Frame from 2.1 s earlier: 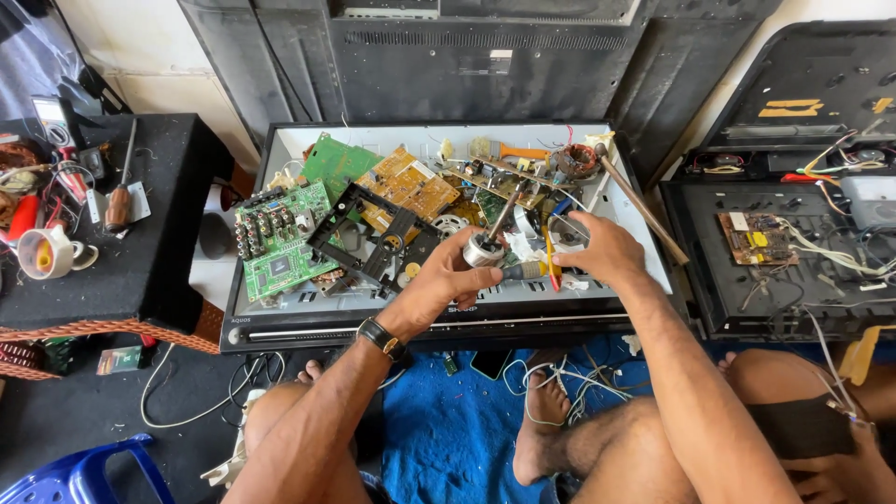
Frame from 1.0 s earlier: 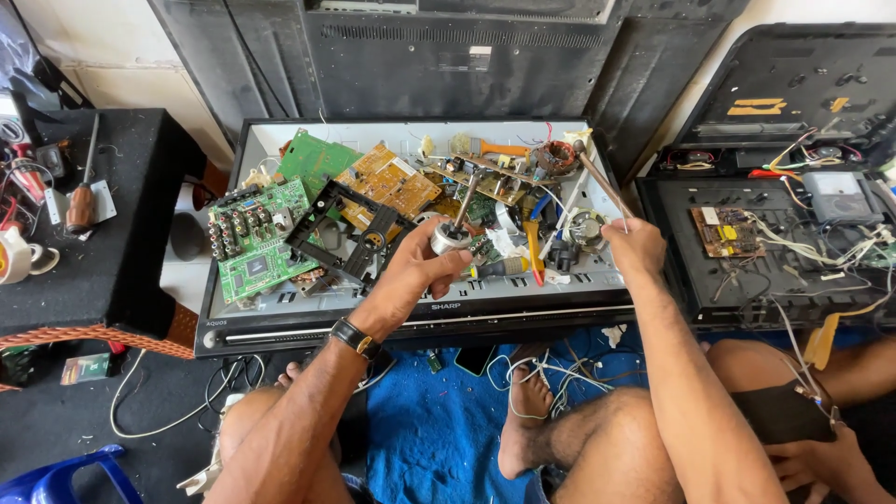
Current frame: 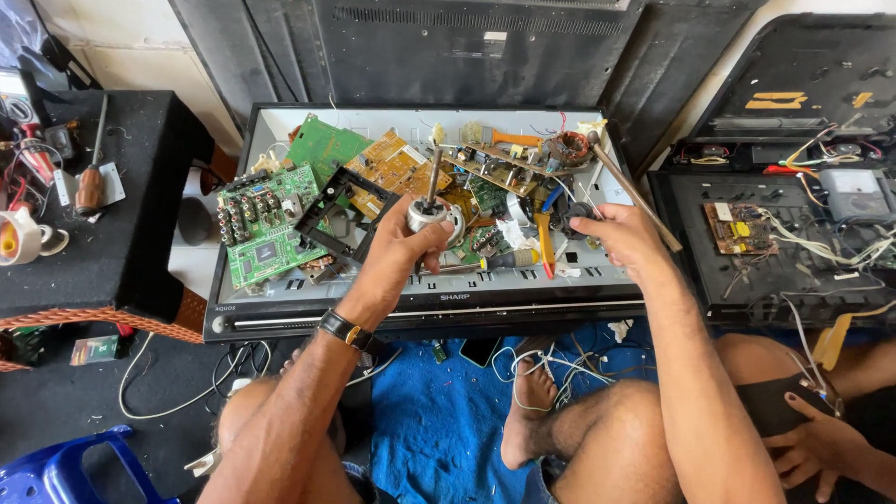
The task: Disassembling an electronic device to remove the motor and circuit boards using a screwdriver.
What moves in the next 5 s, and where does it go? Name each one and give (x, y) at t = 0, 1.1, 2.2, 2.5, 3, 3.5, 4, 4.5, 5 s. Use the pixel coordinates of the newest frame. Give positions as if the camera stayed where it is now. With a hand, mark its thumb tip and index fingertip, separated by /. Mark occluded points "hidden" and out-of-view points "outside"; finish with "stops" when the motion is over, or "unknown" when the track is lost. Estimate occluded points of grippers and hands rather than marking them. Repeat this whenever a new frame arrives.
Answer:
metal motor rotor with shaft: (427, 214) (409, 213) (408, 215) (408, 212) (382, 204) (412, 220) (457, 233) (481, 237) (406, 191)
round metal motor end cap: (580, 217) hidden (525, 178) (507, 192) (445, 198) (439, 208) stops
crumpled white rag: (517, 224) (524, 228) (518, 218) (474, 224) (424, 268) stops
left hand: (448, 228)/(445, 210) (432, 223)/(426, 207) (431, 224)/(428, 212) (430, 222)/(425, 213) (399, 207)/(395, 203) (434, 227)/(423, 214) (477, 251)/(451, 225) (466, 227)/(468, 231) (393, 180)/(405, 194)
right hand: (578, 225)/(586, 228) (528, 227)/(531, 228) (561, 173)/(558, 178) (509, 186)/(513, 194) (450, 220)/(453, 214) (478, 193)/(473, 200) (485, 184)/(482, 199) (504, 176)/(489, 187) (480, 228)/(482, 219)

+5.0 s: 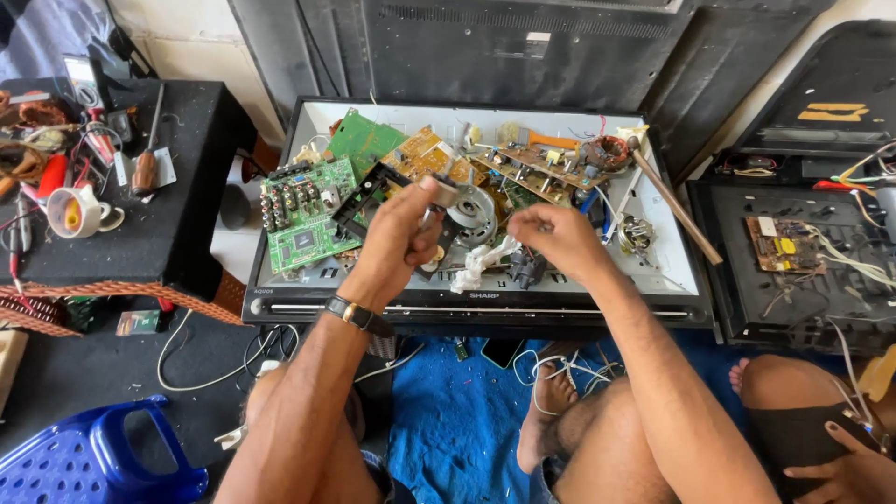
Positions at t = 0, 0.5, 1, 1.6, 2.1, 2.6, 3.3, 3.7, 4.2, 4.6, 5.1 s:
metal motor rotor with shaft: (440, 192) (394, 181) (392, 180) (372, 189) (371, 187) (373, 183) (374, 183) (375, 185) (374, 185) (372, 185) (383, 191)
black plastic frame: (372, 204) (372, 204) (359, 183) (364, 173) (357, 170) (359, 170) (366, 167) (365, 165) (367, 164) (365, 165) (385, 168)
left hand: (428, 181)/(438, 195) (377, 169)/(404, 178) (384, 173)/(399, 180) (375, 181)/(383, 188) (372, 179)/(384, 185) (377, 176)/(389, 180) (378, 177)/(389, 181) (380, 176)/(390, 178) (379, 175)/(390, 177) (378, 177)/(391, 179) (385, 183)/(396, 189)
right hand: (509, 232)/(511, 223) (506, 261)/(502, 248) (443, 254)/(441, 249) (438, 218)/(439, 212) (418, 262)/(427, 263) (419, 263)/(430, 264) (421, 264)/(430, 264) (421, 261)/(430, 260) (419, 265)/(421, 259) (417, 265)/(425, 263) (617, 232)/(621, 217)

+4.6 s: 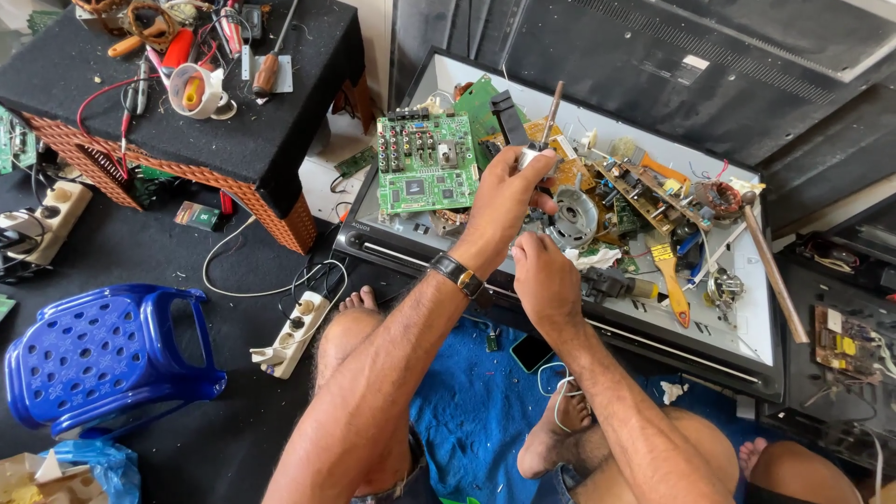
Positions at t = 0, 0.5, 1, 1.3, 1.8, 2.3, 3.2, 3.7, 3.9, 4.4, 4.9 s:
metal motor rotor with shaft: (536, 160) (545, 169) (553, 174) (553, 172) (554, 174) (550, 172) (555, 168) (557, 169) (558, 171) (559, 172) (565, 176)
black plastic frame: (515, 137) (529, 147) (529, 147) (529, 147) (529, 147) (529, 147) (534, 143) stops
left hand: (555, 154)/(549, 160) (556, 163)/(553, 172) (563, 165)/(561, 175) (563, 166)/(560, 174) (561, 166)/(560, 176) (555, 168)/(559, 177) (572, 164)/(565, 168) (576, 167)/(567, 168) (576, 169)/(567, 170) stops
right hand: (515, 250)/(522, 251) (734, 289)/(740, 275) (764, 325)/(764, 313) (765, 324)/(762, 315) (765, 322)/(759, 313) (777, 304)/(773, 294) (526, 265)/(527, 269) (527, 264)/(528, 268) (524, 264)/(524, 266) (553, 258)/(555, 247) (511, 253)/(514, 265)

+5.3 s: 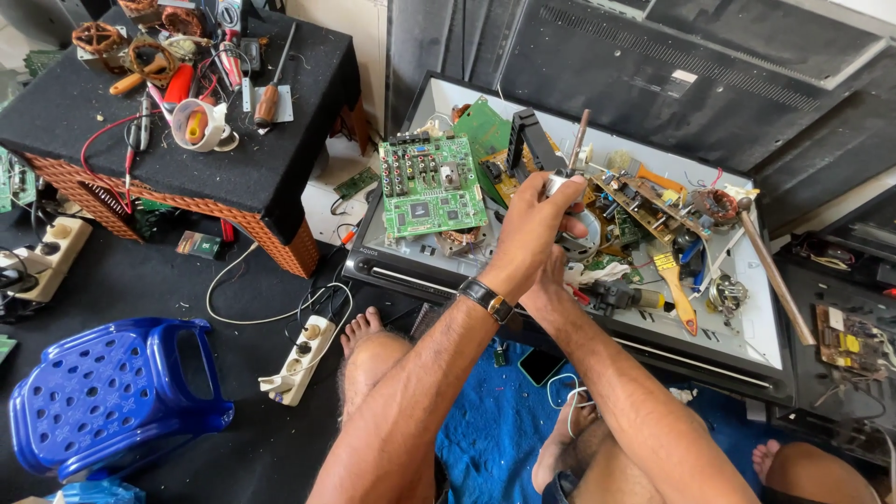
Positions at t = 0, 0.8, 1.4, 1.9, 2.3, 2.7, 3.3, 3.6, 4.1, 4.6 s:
metal motor rotor with shaft: (564, 188) (564, 192) (598, 229) (605, 252) (606, 255) (608, 256) (610, 269) (624, 268) (611, 277) (612, 279)
black plastic frame: (536, 154) (580, 194) stops
left hand: (576, 183)/(570, 187) (579, 186)/(576, 186) (611, 229)/(608, 227) (638, 264)/(627, 260) (640, 258)/(634, 254) (638, 258)/(635, 260) (635, 265)/(638, 266) (634, 231)/(647, 251) (614, 241)/(642, 263) (613, 244)/(643, 265)
right hand: (501, 267)/(508, 279) (563, 279)/(557, 277) (697, 259)/(683, 259) (675, 252)/(666, 244) (648, 249)/(644, 242) (648, 254)/(644, 250) (654, 260)/(646, 256) (673, 247)/(664, 247) (658, 246)/(656, 244) (657, 243)/(656, 240)

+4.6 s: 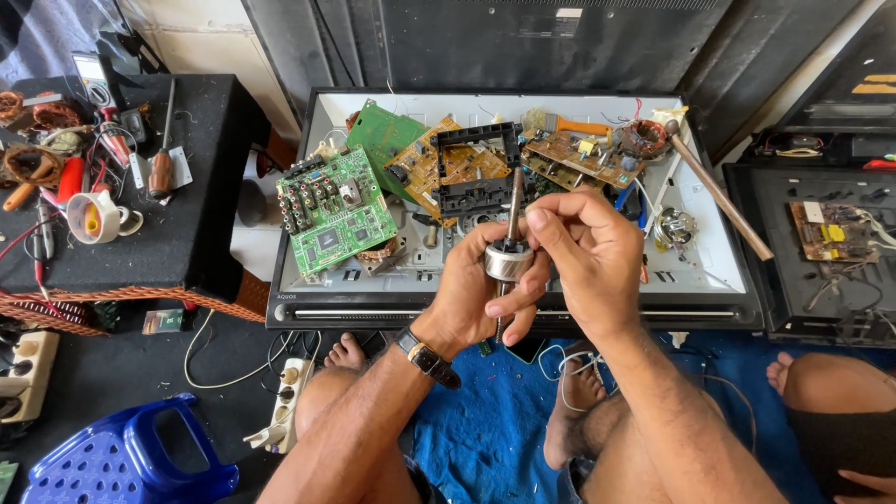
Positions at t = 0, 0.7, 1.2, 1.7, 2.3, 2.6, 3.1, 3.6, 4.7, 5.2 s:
metal motor rotor with shaft: (508, 259) (511, 258) (515, 262) (517, 255) (509, 241) (510, 238) (517, 250) (518, 251) (522, 237) (522, 238)
left hand: (500, 222)/(535, 236) (503, 220)/(540, 228) (506, 224)/(524, 240) (511, 226)/(528, 250) (506, 224)/(529, 234) (512, 228)/(530, 223) (540, 248)/(534, 216) (543, 256)/(529, 214) (538, 252)/(541, 214) (534, 254)/(536, 217)
right hand: (532, 213)/(534, 208) (528, 219)/(529, 212) (541, 224)/(541, 222) (543, 228)/(542, 228) (554, 214)/(555, 214) (551, 216)/(552, 216) (555, 210)/(558, 208) (561, 211)/(556, 213) (558, 224)/(553, 223) (547, 225)/(540, 227)

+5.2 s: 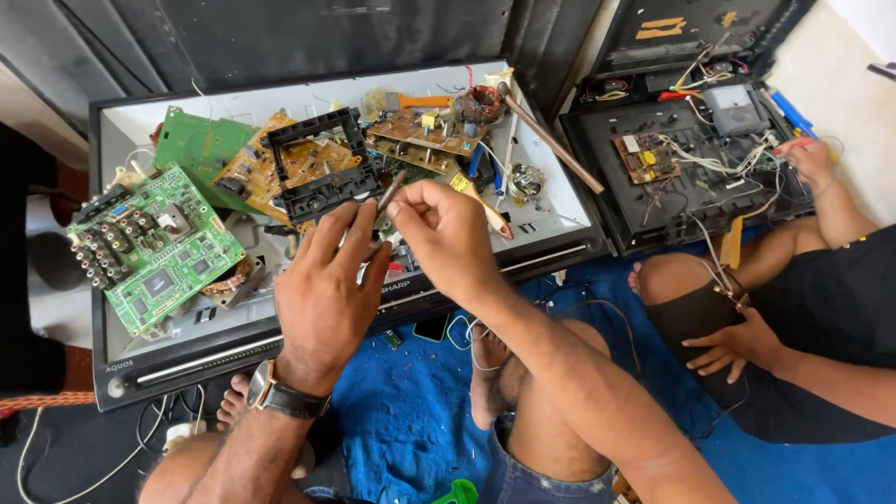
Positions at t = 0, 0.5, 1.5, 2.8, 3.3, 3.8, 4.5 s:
metal motor rotor with shaft: (367, 227) (360, 228) (350, 263) (379, 248) (394, 257) (400, 254) (404, 276)
left hand: (385, 240)/(374, 203) (383, 245)/(367, 199) (332, 223)/(360, 229) (365, 242)/(383, 242) (368, 256)/(375, 254) (374, 220)/(399, 246) (383, 226)/(410, 260)
right hand: (392, 207)/(386, 211) (387, 202)/(382, 200) (373, 203)/(373, 203) (397, 222)/(393, 219) (436, 237)/(419, 233) (411, 218)/(408, 213) (414, 223)/(410, 217)

